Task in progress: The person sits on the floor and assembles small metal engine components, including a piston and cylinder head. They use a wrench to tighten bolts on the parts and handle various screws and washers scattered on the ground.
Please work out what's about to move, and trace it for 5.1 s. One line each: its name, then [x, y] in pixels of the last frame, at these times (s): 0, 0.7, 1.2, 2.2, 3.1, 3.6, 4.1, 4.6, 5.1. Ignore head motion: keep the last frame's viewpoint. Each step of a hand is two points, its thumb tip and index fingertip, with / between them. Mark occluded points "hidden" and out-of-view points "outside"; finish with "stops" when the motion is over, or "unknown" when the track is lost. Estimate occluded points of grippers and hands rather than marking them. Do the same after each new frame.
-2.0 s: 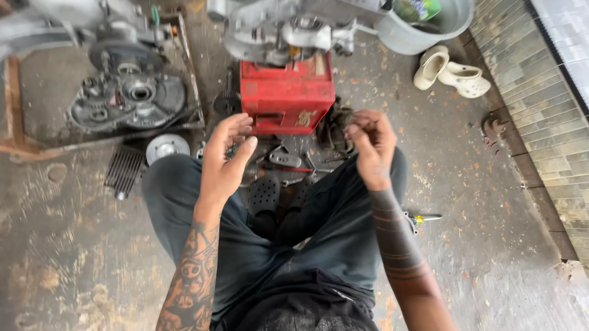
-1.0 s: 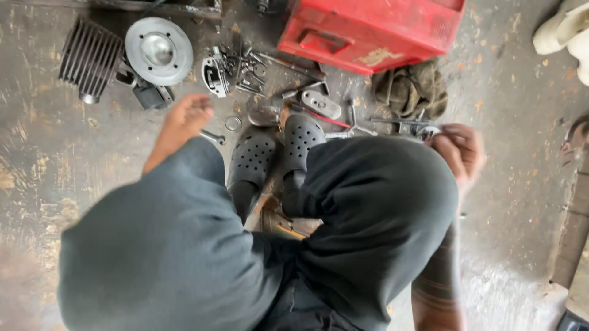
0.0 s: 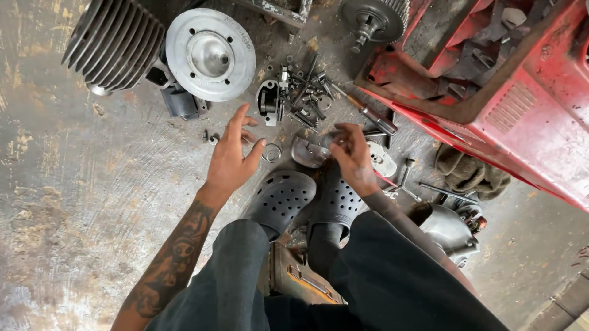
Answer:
steel combination wrench: [215, 140] [215, 140] [215, 140] [220, 145] [220, 123] stops
thin metal ring: [271, 152] [271, 152] [271, 152] [271, 152] [271, 152] [271, 152] [271, 152] [271, 152] [259, 146]
small dark bolt: [205, 135] [205, 135] [205, 135] [205, 135] [205, 135] [190, 109] [215, 107] [230, 105] [230, 104]
left hand: [263, 142]/[248, 104] [275, 142]/[265, 106] [262, 135]/[257, 107] [203, 146]/[205, 133] [175, 140]/[166, 121] [195, 132]/[193, 125] [220, 123]/[218, 118] [228, 119]/[227, 109] [257, 153]/[260, 137]
right hand: [331, 144]/[336, 125] [301, 96]/[300, 82] [304, 95]/[302, 84] [309, 111]/[308, 101] [314, 113]/[313, 101] [312, 112]/[311, 101] [311, 113]/[311, 102] [314, 113]/[314, 103] [312, 128]/[313, 116]

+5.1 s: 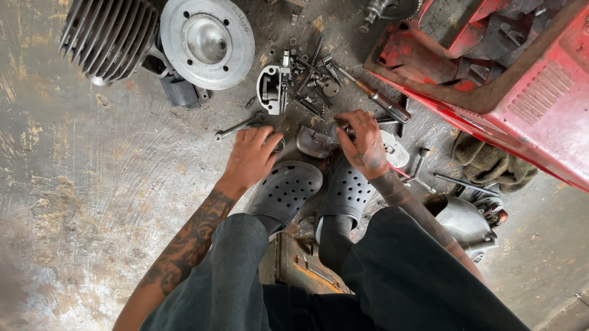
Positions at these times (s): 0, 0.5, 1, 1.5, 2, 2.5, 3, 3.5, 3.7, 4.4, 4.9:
thin metal ring: [278, 144] [277, 134] [287, 135] [295, 137] [318, 149] [319, 149] [328, 134] [336, 122] stops
left hand: [276, 152]/[280, 135] [278, 141]/[278, 123] [287, 143]/[285, 124] [294, 146]/[291, 126] [307, 154]/[305, 132] [308, 158]/[312, 133] [300, 154]/[303, 132] [299, 156]/[303, 136] [298, 157]/[303, 137] [314, 155]/[321, 135] [330, 155]/[337, 151]
right hand: [334, 128]/[336, 116] [337, 128]/[335, 117] [335, 128]/[335, 117] [329, 131]/[328, 118] [305, 166]/[307, 130] [307, 166]/[313, 136] [335, 134]/[344, 107] [330, 133]/[339, 102] [344, 103]/[344, 95] [345, 102]/[352, 96] [333, 167]/[336, 160]

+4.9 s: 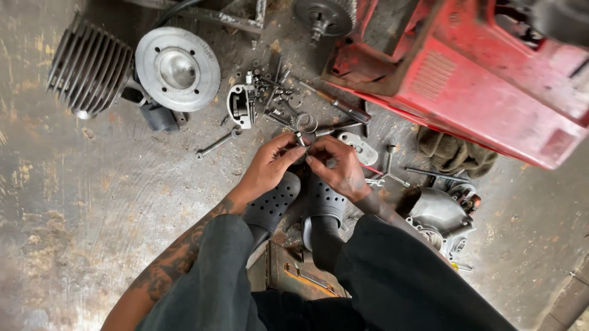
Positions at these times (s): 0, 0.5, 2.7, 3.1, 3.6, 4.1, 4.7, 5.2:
long steel sleeve bolt: [300, 140] [342, 167] outside outside outside outside outside hidden
left hand: [302, 148]/[309, 144] [341, 189]/[337, 170] outside outside unknown
right hand: [308, 160]/[311, 153] [347, 172]/[350, 152] outside outside outside outside outside unknown

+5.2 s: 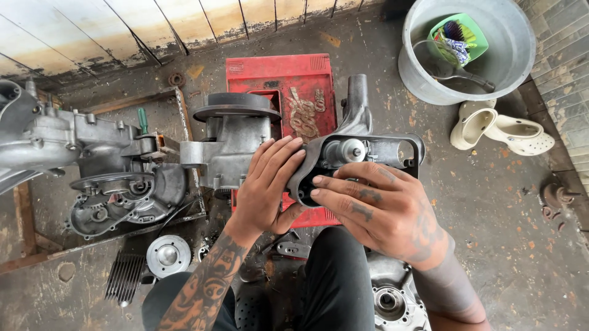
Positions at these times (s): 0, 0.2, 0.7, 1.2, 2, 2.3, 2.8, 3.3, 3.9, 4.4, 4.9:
engine crankcase with carburetor box: [294, 158] [292, 160] [281, 164] [283, 166] [292, 159] stops
left hand: [308, 202]/[305, 152] [308, 207]/[302, 155] [304, 224]/[295, 162] [305, 222]/[295, 166] [309, 216]/[301, 163] [309, 216]/[302, 161] [312, 218]/[297, 153] [309, 211]/[299, 155] [310, 208]/[303, 157] [310, 211]/[304, 159] [309, 216]/[303, 165]
right hand: [328, 203]/[319, 190] [321, 215]/[311, 200] [307, 222]/[296, 217] [309, 219]/[299, 221] [326, 215]/[341, 152] [324, 212]/[341, 153] [314, 225]/[337, 148] [313, 226]/[344, 148] [330, 211]/[344, 146] [341, 177]/[346, 149] [341, 179]/[343, 150]

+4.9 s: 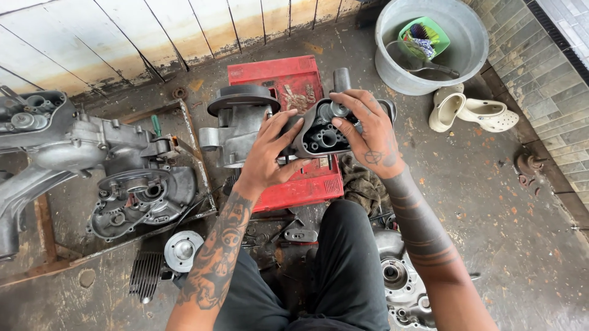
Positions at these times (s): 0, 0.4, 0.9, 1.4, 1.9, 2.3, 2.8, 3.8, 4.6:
engine crankcase with carburetor box: [294, 129] [289, 129] [291, 131] [290, 132] [292, 131] [293, 132] [296, 136] [294, 132] [315, 115]
left hand: [313, 162]/[304, 121] [311, 161]/[303, 121] [312, 161]/[304, 120] [312, 163]/[305, 121] [311, 163]/[304, 121] [316, 162]/[303, 114] [318, 163]/[305, 117] [318, 162]/[305, 116] [300, 141]/[307, 106]
right hand: [334, 117]/[332, 94] [335, 115]/[333, 92] [332, 116]/[332, 94] [332, 119]/[327, 99] [337, 129]/[342, 89] [324, 168]/[322, 146] [315, 173]/[314, 155] [326, 180]/[319, 153] [337, 127]/[347, 92]

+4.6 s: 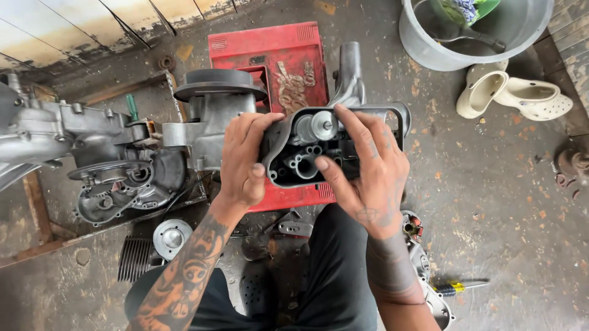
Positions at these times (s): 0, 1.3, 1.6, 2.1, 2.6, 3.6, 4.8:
engine crankcase with carburetor box: [281, 143] [237, 165] [239, 173] [245, 195] [212, 245] stops
left hand: [261, 175]/[285, 111] [247, 183]/[268, 126] [249, 175]/[265, 131] [259, 206]/[247, 158] [293, 311]/[291, 299] outside outside
right hand: [314, 158]/[333, 106] [357, 147]/[366, 122] [340, 150]/[344, 135] [340, 175]/[340, 164] outside outside outside

